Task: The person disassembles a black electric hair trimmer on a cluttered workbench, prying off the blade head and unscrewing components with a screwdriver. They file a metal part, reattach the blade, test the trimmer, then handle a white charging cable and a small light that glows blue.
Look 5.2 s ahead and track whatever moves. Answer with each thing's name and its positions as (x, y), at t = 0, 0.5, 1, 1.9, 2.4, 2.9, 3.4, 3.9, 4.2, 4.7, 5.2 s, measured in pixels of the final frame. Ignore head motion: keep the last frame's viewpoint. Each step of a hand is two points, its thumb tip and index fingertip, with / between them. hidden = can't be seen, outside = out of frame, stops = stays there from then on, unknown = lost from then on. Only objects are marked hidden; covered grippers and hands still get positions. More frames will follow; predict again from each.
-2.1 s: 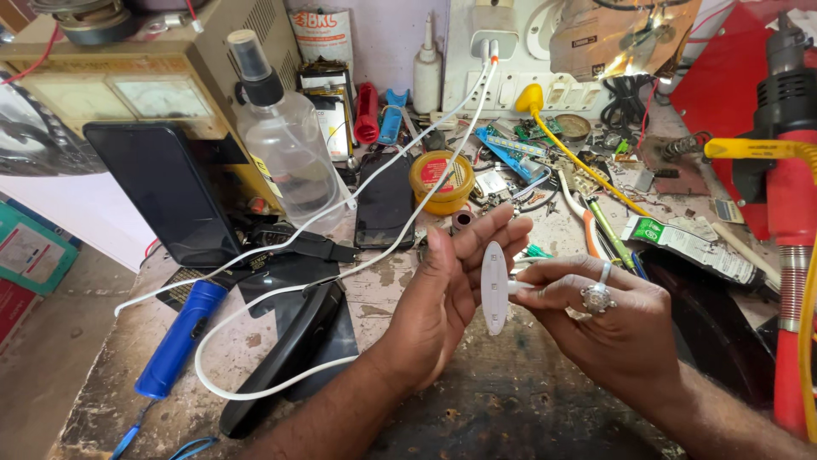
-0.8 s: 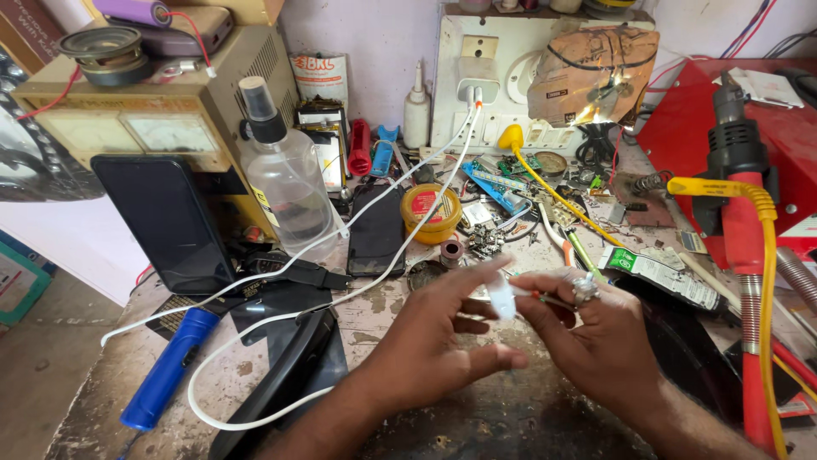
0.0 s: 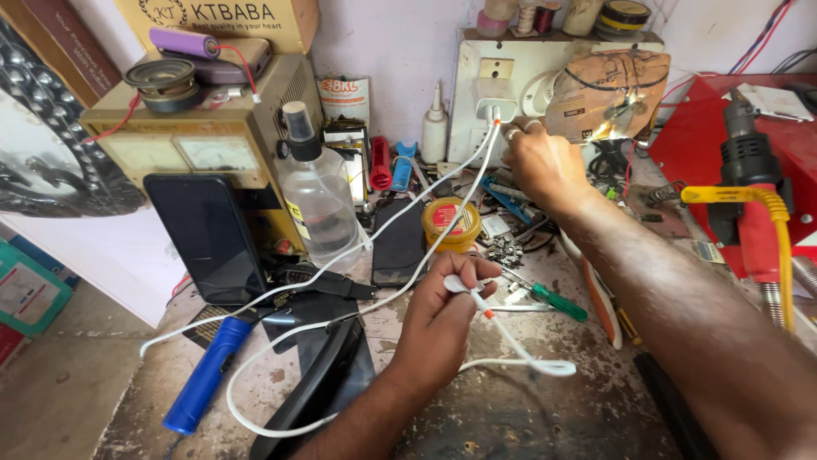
oval white UV LED light: (456, 284) (464, 285) (462, 280) (532, 256) (490, 280) (484, 298) (474, 289) (529, 318) (515, 323) stops
white charging cable with orange-trimmed plugs: (266, 349) (263, 352) (265, 352) (261, 351) (261, 353) (264, 352) (262, 351) (256, 354) (321, 437) stops
left hand: (473, 297)/(476, 284) (435, 263)/(472, 259) (439, 282)/(465, 226) (387, 245)/(464, 224) (497, 287)/(490, 254) (495, 311)/(491, 267) (483, 301)/(482, 261) (523, 305)/(522, 253) (384, 246)/(387, 238) (358, 249)/(361, 219) (405, 236)/(409, 217)
right hand: (514, 151)/(508, 134) (506, 150)/(513, 142) (483, 322)/(499, 318) (554, 267)/(533, 290) (525, 287)/(521, 295) (503, 321)/(503, 302) (499, 341)/(506, 330) (488, 412)/(520, 408) (486, 411)/(484, 395) (479, 407)/(487, 395) (474, 403)/(490, 391)

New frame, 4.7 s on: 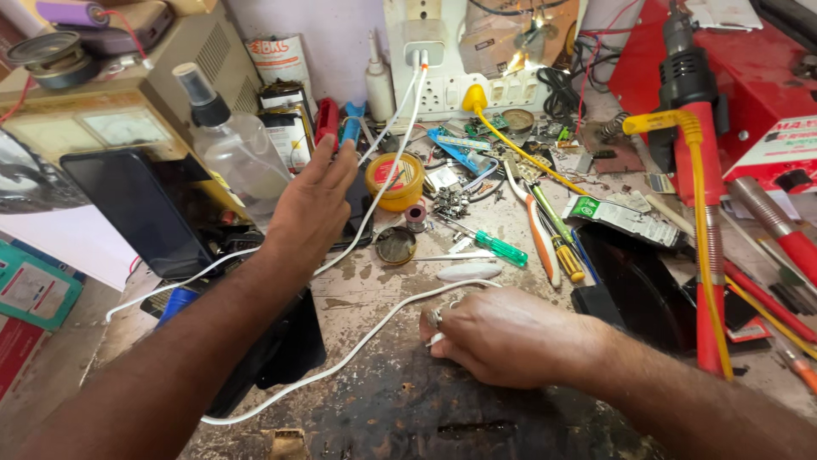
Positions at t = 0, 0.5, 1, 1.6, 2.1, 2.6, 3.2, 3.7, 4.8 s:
rectangular white UV LED light: hidden hidden (431, 229) (427, 250) (427, 258) (422, 253) (426, 251) (430, 246) (433, 247)
white charging cable with orange-trimmed plugs: (287, 390) (283, 392) (219, 322) stops
left hand: (323, 216)/(323, 186) (358, 197)/(361, 178) (428, 243)/(423, 234) (442, 266)/(437, 230) (442, 272)/(440, 240) (447, 279)/(415, 195) (442, 269)/(401, 188) (437, 267)/(426, 235) (434, 266)/(434, 230)
right hand: (439, 353)/(450, 342) (434, 349)/(453, 338) (457, 247)/(441, 229) (474, 258)/(471, 239) (463, 267)/(460, 246) (471, 261)/(463, 242) (481, 253)/(475, 236) stops

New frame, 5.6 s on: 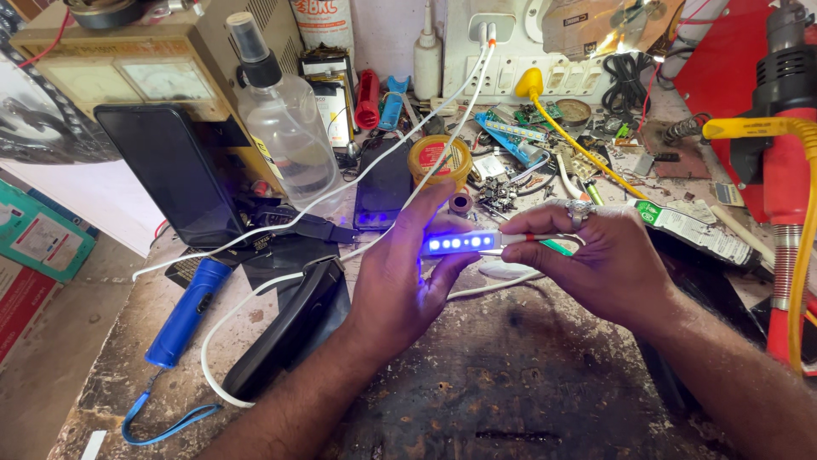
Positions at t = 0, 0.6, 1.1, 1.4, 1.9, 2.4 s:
oval white UV LED light: (506, 270) (506, 270) (506, 270) (506, 270) (526, 270) (453, 214)
rectangular white UV LED light: (461, 243) (460, 255) (469, 271) (467, 239) hidden hidden
left hand: (473, 258)/(447, 185) (453, 268)/(463, 241) (463, 284)/(470, 249) (471, 261)/(466, 229) (524, 284)/(504, 260) (451, 233)/(441, 214)
right hand: (513, 254)/(508, 232) (481, 267)/(483, 249) (485, 278)/(489, 266) (544, 209)/(532, 205) (577, 183)/(560, 194) (577, 184)/(559, 198)

